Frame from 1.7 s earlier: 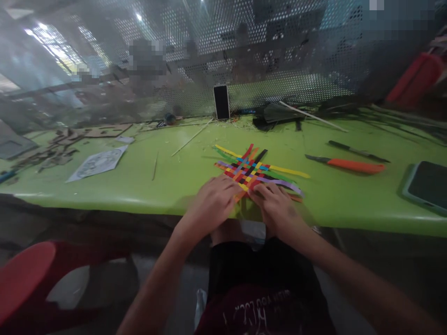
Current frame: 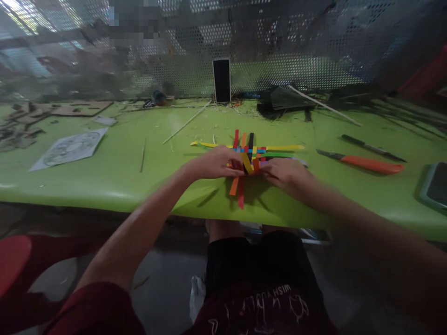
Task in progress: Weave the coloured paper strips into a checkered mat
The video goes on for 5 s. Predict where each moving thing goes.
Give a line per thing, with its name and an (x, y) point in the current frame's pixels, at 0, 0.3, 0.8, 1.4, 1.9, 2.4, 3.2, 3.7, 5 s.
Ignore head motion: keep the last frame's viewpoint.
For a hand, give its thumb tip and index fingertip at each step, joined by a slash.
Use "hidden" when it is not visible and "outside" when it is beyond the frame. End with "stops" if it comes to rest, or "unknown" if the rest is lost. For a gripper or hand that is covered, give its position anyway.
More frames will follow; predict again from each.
multicoloured woven paper mat: (244, 160) (246, 157) (254, 127) (247, 167) (248, 174) (246, 174) (246, 175) (245, 168) (265, 174)
left hand: (246, 175)/(249, 173) (230, 167)/(240, 163) (243, 116)/(238, 122) (246, 138)/(243, 137) (250, 151)/(247, 149) (245, 155)/(245, 147) (245, 156)/(243, 147) (246, 149)/(240, 139) (260, 147)/(248, 136)
right hand: (263, 172)/(256, 171) (263, 165)/(256, 167) (278, 108)/(280, 106) (273, 142)/(273, 138) (267, 155)/(266, 153) (268, 156)/(268, 146) (267, 153)/(267, 149) (270, 147)/(270, 147) (292, 125)/(295, 133)

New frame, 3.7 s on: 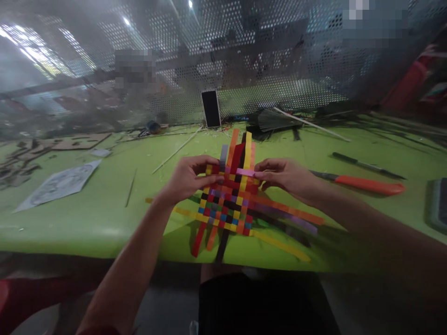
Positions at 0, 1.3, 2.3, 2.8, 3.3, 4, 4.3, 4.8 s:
multicoloured woven paper mat: (228, 200) (245, 214) (229, 210) stops
left hand: (227, 181)/(223, 168) (236, 183)/(226, 170) (227, 185)/(223, 176) (226, 186)/(222, 177) (227, 187)/(221, 178) (228, 186)/(222, 177) stops
right hand: (253, 176)/(254, 175) (266, 161)/(273, 166) (250, 178)/(257, 183) (249, 174)/(253, 179) (250, 170)/(254, 177) (246, 182)/(258, 177) (247, 176)/(259, 180) (249, 178)/(251, 179)

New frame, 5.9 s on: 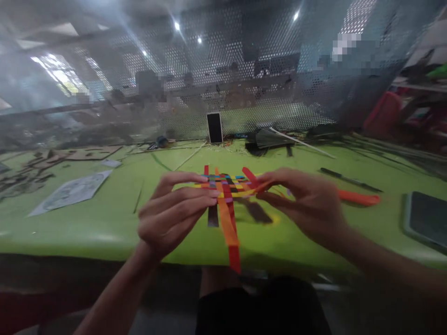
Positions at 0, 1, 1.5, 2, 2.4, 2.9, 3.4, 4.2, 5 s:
multicoloured woven paper mat: (225, 187) (233, 217) (233, 218) (233, 214) stops
left hand: (211, 203)/(220, 203) (248, 243)/(253, 239) (244, 238)/(249, 236) (245, 238)/(247, 244) (245, 238)/(249, 242) (246, 237)/(250, 241) (245, 239)/(249, 241) (245, 237)/(246, 245) (244, 236)/(246, 243)
right hand: (258, 194)/(257, 185) (263, 237)/(255, 233) (260, 237)/(253, 231) (258, 239)/(251, 233) (262, 241)/(248, 228) (265, 244)/(252, 238) (264, 246)/(252, 239) (259, 229)/(252, 224) (262, 236)/(253, 227)

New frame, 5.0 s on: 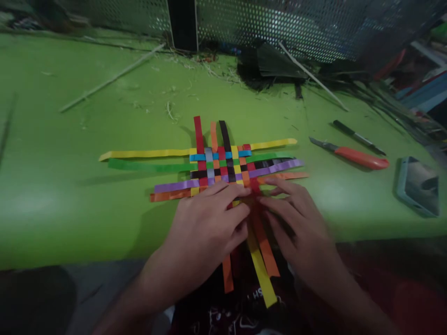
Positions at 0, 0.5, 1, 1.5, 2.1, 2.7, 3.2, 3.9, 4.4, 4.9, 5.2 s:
left hand: (247, 212)/(247, 220) (247, 211)/(253, 211) (250, 184)/(259, 166) (248, 184)/(254, 174) (247, 183)/(252, 177) (248, 185)/(251, 175) (246, 186)/(253, 179) (230, 210)/(241, 199) (240, 214)/(232, 203) unknown
right hand: (270, 210)/(259, 200) (267, 208)/(251, 194) (263, 209)/(252, 196) (263, 204)/(257, 184) (267, 198)/(253, 189) (264, 227)/(252, 211) (264, 217)/(255, 210) (264, 214)/(255, 214) (250, 208)/(249, 206) (246, 207)/(239, 202) (251, 203)/(246, 207)

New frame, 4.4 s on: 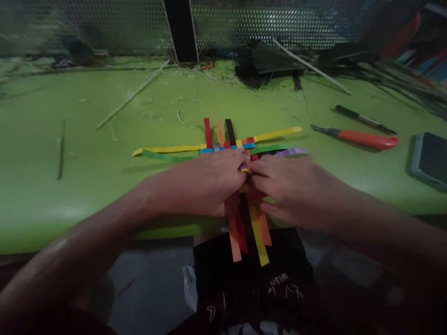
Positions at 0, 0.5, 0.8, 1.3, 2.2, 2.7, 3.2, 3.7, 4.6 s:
multicoloured woven paper mat: (230, 170) (230, 171) (229, 171) (230, 172) (256, 37) (256, 146) (254, 152) (254, 156) (254, 158)
right hand: (256, 193)/(255, 192) (252, 193)/(246, 190) (256, 189)/(252, 193) (269, 209)/(254, 207) unknown

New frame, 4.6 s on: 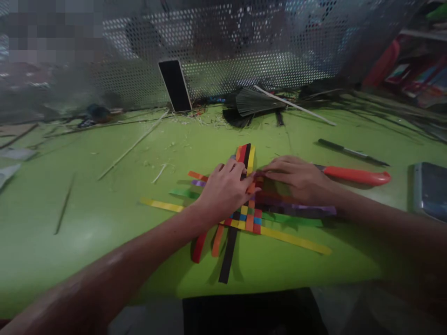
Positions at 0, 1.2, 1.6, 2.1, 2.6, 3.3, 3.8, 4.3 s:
left hand: (255, 187)/(249, 179) (258, 202)/(252, 187) (259, 201)/(252, 185) (259, 202)/(254, 183) (258, 202)/(251, 188) (251, 198)/(253, 188) (231, 196)/(234, 190) (236, 198)/(240, 193)
right hand: (274, 181)/(259, 175) (266, 186)/(260, 177) (264, 188)/(256, 175) (265, 185)/(256, 172) (259, 192)/(253, 173) (272, 182)/(253, 173) (262, 190)/(253, 174) (273, 174)/(253, 177)

